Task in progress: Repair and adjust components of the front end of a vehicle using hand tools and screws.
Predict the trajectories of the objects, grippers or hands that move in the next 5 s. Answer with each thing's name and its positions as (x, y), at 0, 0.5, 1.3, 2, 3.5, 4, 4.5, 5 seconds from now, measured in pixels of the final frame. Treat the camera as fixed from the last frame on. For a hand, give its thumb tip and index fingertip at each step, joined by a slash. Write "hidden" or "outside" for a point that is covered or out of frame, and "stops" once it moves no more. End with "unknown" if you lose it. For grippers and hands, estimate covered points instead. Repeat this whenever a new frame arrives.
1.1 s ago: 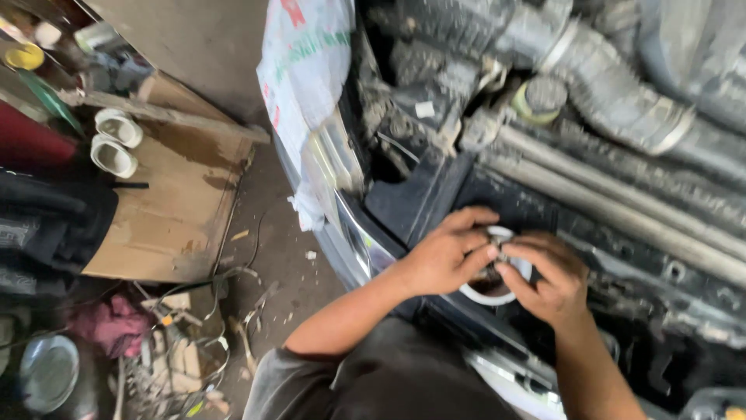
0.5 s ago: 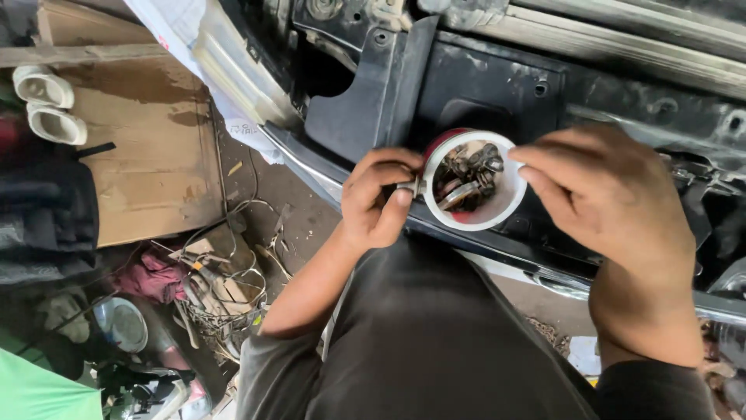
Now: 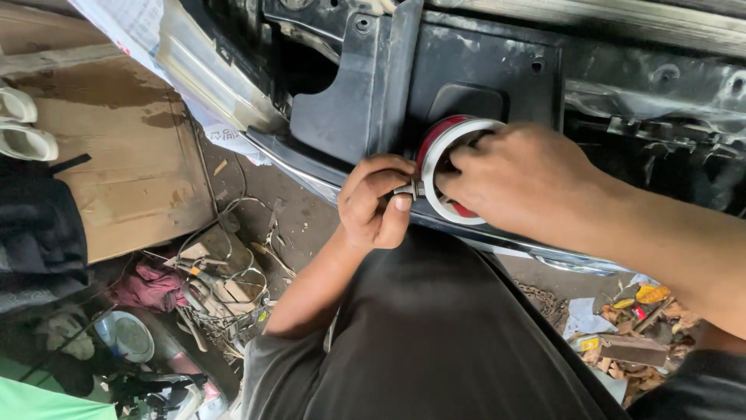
red and white tub of fasteners: (464, 169) (464, 169) (464, 169) (464, 169) (464, 169) (464, 169) (490, 183) (490, 183)
silver bolt with washer: (409, 189) (400, 185) (403, 200) (403, 169) hidden (457, 175) hidden hidden
silver bolt with washer: hidden hidden (460, 184) (485, 176) (520, 155) (542, 157) (583, 146) (569, 155)
left hand: (403, 188)/(401, 178) (396, 189)/(397, 180) (399, 203)/(396, 196) (391, 174)/(394, 158) (457, 180)/(459, 154) (443, 185)/(450, 172) (496, 210)/(497, 204) (477, 200)/(476, 190)
right hand: (478, 190)/(465, 175) (462, 200)/(442, 191) (450, 204)/(453, 175) (489, 183)/(477, 163) (523, 162)/(536, 140) (553, 158)/(551, 140) (595, 158)/(593, 140) (579, 161)/(583, 144)

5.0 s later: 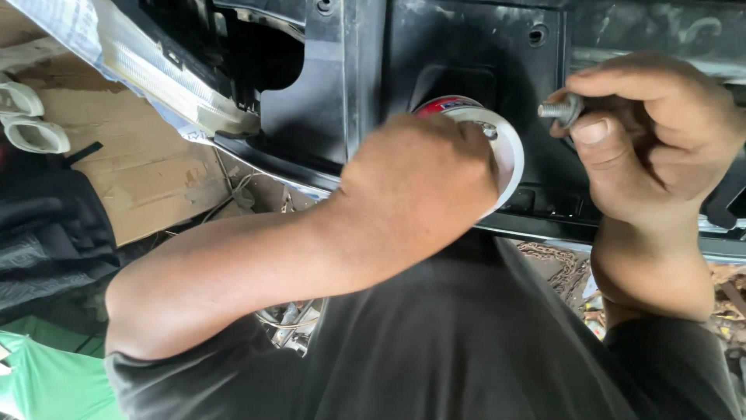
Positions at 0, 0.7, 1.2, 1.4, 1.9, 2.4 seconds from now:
silver bolt with washer: hidden hidden hidden (438, 152) (447, 170) (496, 177)
silver bolt with washer: (562, 111) (545, 113) (475, 139) (455, 155) (456, 165) (503, 181)
left hand: (451, 178)/(450, 166) (431, 157)/(438, 134) (471, 173)/(453, 141) (444, 174)/(431, 140) (449, 189)/(439, 167) (485, 193)/(483, 169)
right hand: (573, 119)/(583, 93) (549, 128)/(568, 89) (476, 153)/(487, 127) (485, 173)/(476, 152) (470, 171)/(468, 160) (553, 187)/(540, 150)

